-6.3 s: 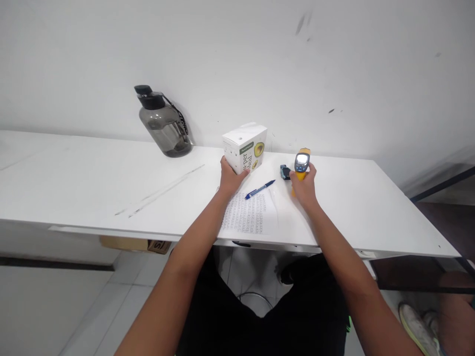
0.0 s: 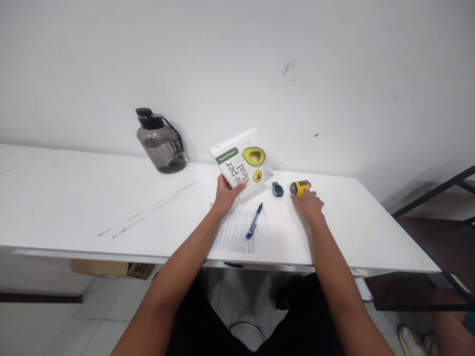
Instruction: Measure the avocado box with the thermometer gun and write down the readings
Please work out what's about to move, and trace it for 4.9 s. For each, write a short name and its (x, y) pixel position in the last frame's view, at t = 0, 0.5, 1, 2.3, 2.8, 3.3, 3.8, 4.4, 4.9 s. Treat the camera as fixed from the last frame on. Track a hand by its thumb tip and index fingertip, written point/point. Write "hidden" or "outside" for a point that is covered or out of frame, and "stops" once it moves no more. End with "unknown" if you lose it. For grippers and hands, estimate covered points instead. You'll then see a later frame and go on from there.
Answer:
white avocado box: (242, 164) (250, 167) (254, 170) hidden (237, 166) stops
yellow thermometer gun: (301, 189) (296, 176) (278, 185) (291, 180) (292, 181) (290, 182) (302, 185) (303, 190) (306, 198)
right hand: (294, 193)/(303, 194) (287, 188)/(289, 180) (273, 195)/(277, 189) (281, 186)/(287, 185) (282, 187)/(288, 185) (281, 187)/(288, 185) (295, 192)/(313, 178) (295, 196)/(305, 185) (267, 214)/(257, 209)

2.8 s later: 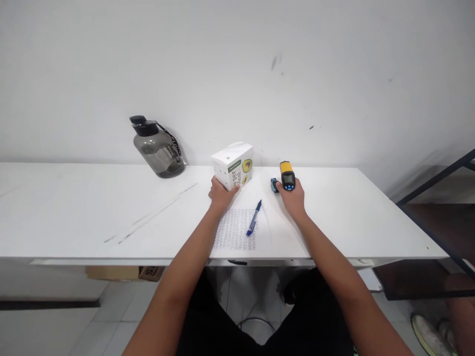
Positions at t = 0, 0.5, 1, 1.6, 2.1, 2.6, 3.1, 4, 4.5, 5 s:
yellow thermometer gun: (287, 176) (286, 177) (299, 179) (301, 184) (304, 192) stops
blue pen: (254, 218) (254, 218) (254, 218) (254, 218) (251, 221) (256, 229) (287, 219) (278, 223) stops
right hand: (279, 182)/(284, 180) (278, 183)/(285, 180) (293, 186)/(310, 171) (293, 191)/(303, 179) (266, 210)/(256, 207) (268, 215)/(258, 216) (262, 215)/(262, 220) (258, 222)/(261, 232) stops

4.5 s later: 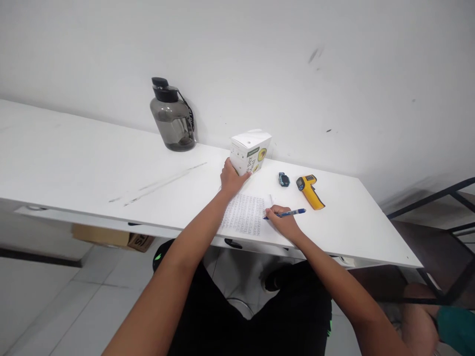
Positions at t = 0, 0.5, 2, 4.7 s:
blue pen: (285, 214) (285, 213) (292, 212) (254, 193)
right hand: (267, 209)/(269, 220) (266, 210)/(268, 220) (272, 202)/(271, 212) (302, 191)/(312, 188)

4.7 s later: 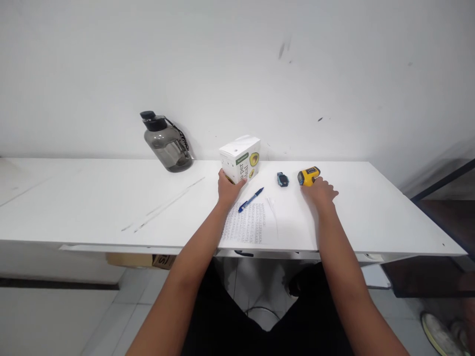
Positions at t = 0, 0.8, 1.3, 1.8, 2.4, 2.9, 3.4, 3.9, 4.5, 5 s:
white avocado box: (240, 159) (248, 159) (252, 160) (254, 160) (254, 160) (246, 160) stops
yellow thermometer gun: (310, 177) (271, 178) (274, 174) (278, 173) (278, 174) (284, 169) (285, 169) (285, 169) (288, 166) (300, 168)
left hand: (246, 180)/(227, 168) (249, 178)/(236, 166) (252, 181)/(239, 165) (252, 181)/(238, 164) (252, 181)/(240, 165) (247, 178)/(233, 167) (248, 181)/(229, 170) stops
right hand: (303, 188)/(314, 183) (270, 192)/(269, 183) (272, 190)/(272, 182) (275, 189)/(276, 183) (275, 190)/(277, 184) (276, 179)/(280, 178) (276, 177)/(280, 176) (277, 177)/(280, 177) (279, 177)/(291, 166) (294, 177)/(303, 169)

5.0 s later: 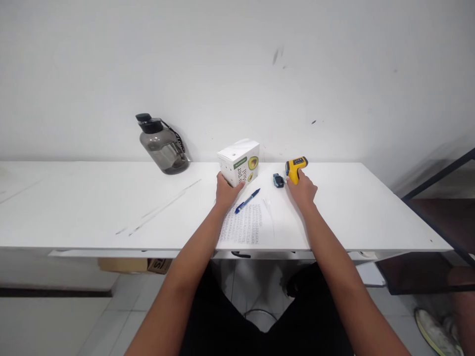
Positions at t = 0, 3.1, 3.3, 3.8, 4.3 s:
yellow thermometer gun: (295, 169) (296, 182) stops
blue pen: (247, 201) (269, 218) (286, 227) (280, 221) (280, 220)
right hand: (289, 178)/(299, 170) (263, 205)/(270, 210) (269, 213)/(267, 223) (261, 219)/(263, 228) (261, 219)/(264, 228)

